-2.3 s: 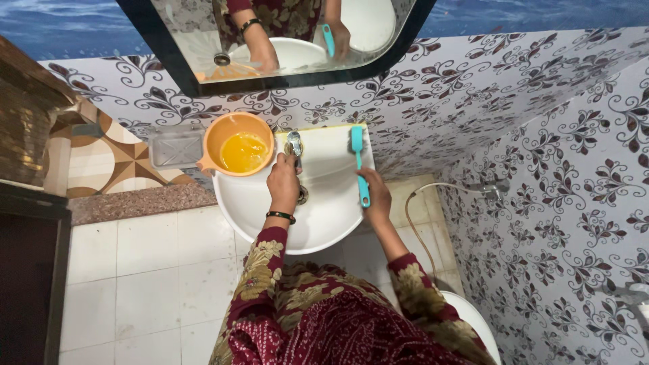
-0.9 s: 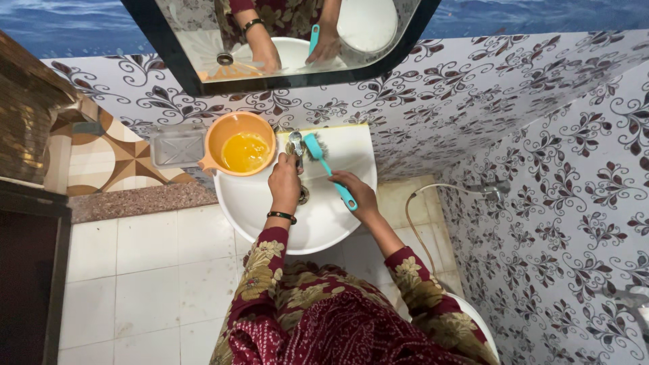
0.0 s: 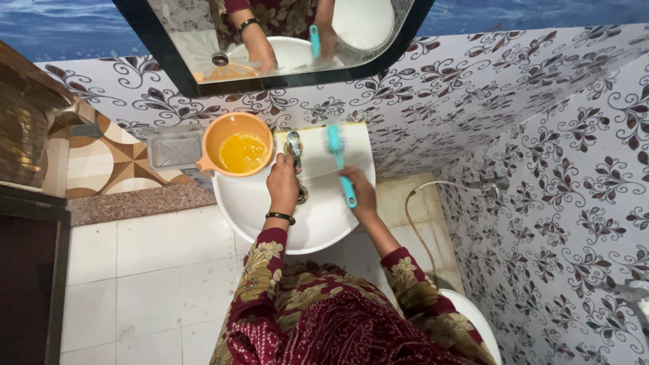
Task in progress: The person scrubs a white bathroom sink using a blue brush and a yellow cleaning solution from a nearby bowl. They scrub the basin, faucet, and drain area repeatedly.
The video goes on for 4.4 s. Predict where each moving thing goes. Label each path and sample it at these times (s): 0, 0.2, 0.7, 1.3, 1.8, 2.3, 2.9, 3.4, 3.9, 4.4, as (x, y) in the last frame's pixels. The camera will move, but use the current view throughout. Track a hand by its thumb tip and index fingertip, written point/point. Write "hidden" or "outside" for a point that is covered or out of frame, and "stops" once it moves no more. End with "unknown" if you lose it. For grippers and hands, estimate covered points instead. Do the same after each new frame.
turquoise scrub brush: (341, 166) (348, 158) (365, 182) (323, 215) (316, 200) (327, 205) (304, 219) (306, 211) (344, 198) (322, 213)
left hand: (292, 170)/(295, 162) (293, 170)/(294, 163) (294, 170)/(295, 162) (279, 212)/(280, 193) (281, 208)/(270, 193) (284, 208)/(274, 193) stops
right hand: (350, 187)/(340, 171) (355, 181)/(346, 164) (368, 202)/(361, 185) (331, 228)/(320, 218) (327, 212)/(317, 204) (331, 221)/(323, 216) (314, 237)/(303, 224) (314, 224)/(302, 215) (350, 216)/(344, 211) (323, 229)/(316, 219)

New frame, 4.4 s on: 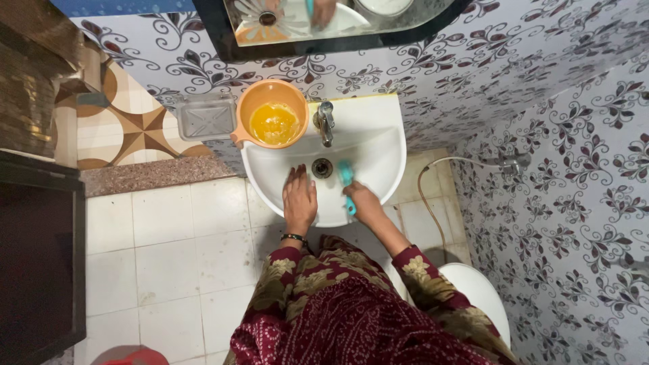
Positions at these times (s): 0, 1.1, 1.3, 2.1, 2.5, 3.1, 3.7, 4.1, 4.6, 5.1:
turquoise scrub brush: (348, 189) (365, 175) (326, 193) (357, 183) (357, 182) (307, 190) (362, 178) (359, 176) (350, 180) (343, 192)
right hand: (349, 205)/(342, 194) (359, 197)/(354, 186) (333, 209)/(324, 194) (358, 204)/(350, 194) (357, 200)/(351, 192) (323, 207)/(311, 192) (366, 196)/(360, 187) (367, 199)/(357, 184) (356, 200)/(347, 186) (347, 206)/(335, 197)

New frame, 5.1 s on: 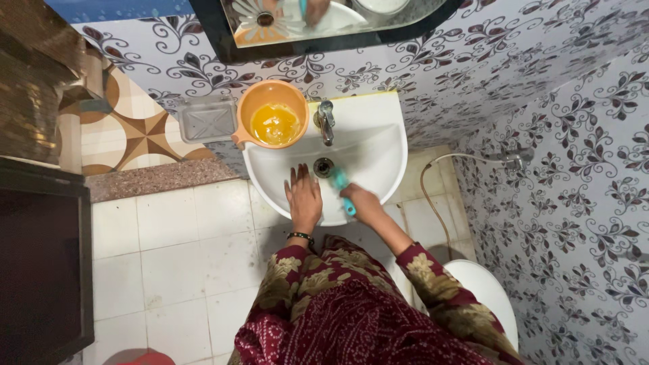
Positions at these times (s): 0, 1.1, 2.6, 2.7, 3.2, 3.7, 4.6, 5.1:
turquoise scrub brush: (344, 192) (361, 187) (323, 203) (341, 181) (316, 191) (299, 175) (322, 185) (334, 195)
right hand: (348, 206)/(336, 198) (354, 201)/(352, 195) (330, 207)/(323, 201) (346, 191)/(339, 182) (324, 196)/(317, 190) (310, 179)/(303, 172) (332, 187)/(324, 184) (345, 215)/(333, 198)

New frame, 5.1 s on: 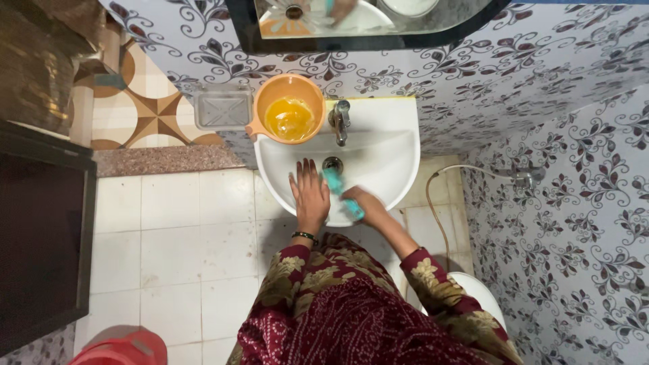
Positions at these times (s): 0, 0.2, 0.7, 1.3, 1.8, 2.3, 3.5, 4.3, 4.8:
turquoise scrub brush: (342, 195) (351, 184) (374, 176) (336, 208) (354, 190) (371, 178) (334, 207) (345, 202) (344, 206)
right hand: (352, 215)/(341, 197) (361, 198)/(349, 187) (375, 196)/(370, 187) (348, 217)/(336, 208) (354, 198)/(351, 191) (377, 200)/(370, 184) (348, 214)/(335, 205) (354, 213)/(346, 203) (356, 212)/(345, 205)

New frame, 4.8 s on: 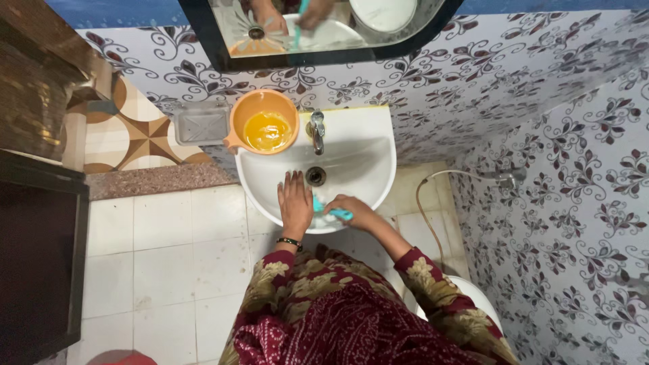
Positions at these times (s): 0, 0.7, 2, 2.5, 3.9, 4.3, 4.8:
turquoise scrub brush: (329, 210) (336, 201) (348, 181) (327, 199) (341, 191) (334, 196) (336, 183)
right hand: (340, 215)/(330, 209) (341, 209)/(334, 202) (348, 200)/(341, 188) (336, 210)/(325, 203) (349, 204)/(340, 194) (346, 206)/(335, 195) (342, 197)/(335, 188)

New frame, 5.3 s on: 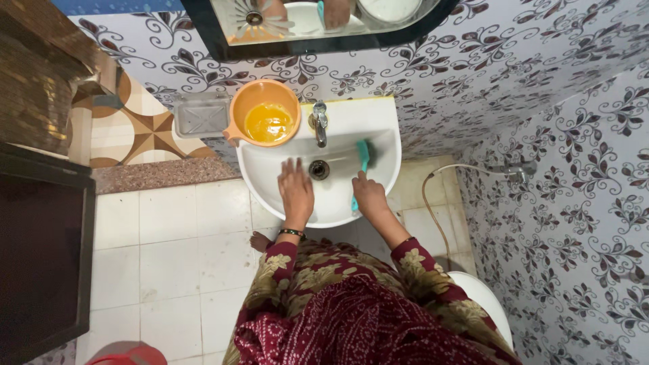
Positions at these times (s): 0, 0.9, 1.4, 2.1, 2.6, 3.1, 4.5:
turquoise scrub brush: (361, 175) (354, 185) (329, 204) (357, 177) (305, 193) (326, 206) (355, 182)
right hand: (358, 197)/(352, 188) (352, 201)/(349, 195) (338, 209)/(331, 204) (356, 197)/(349, 186) (317, 205)/(307, 192) (335, 212)/(324, 206) (354, 197)/(347, 190)

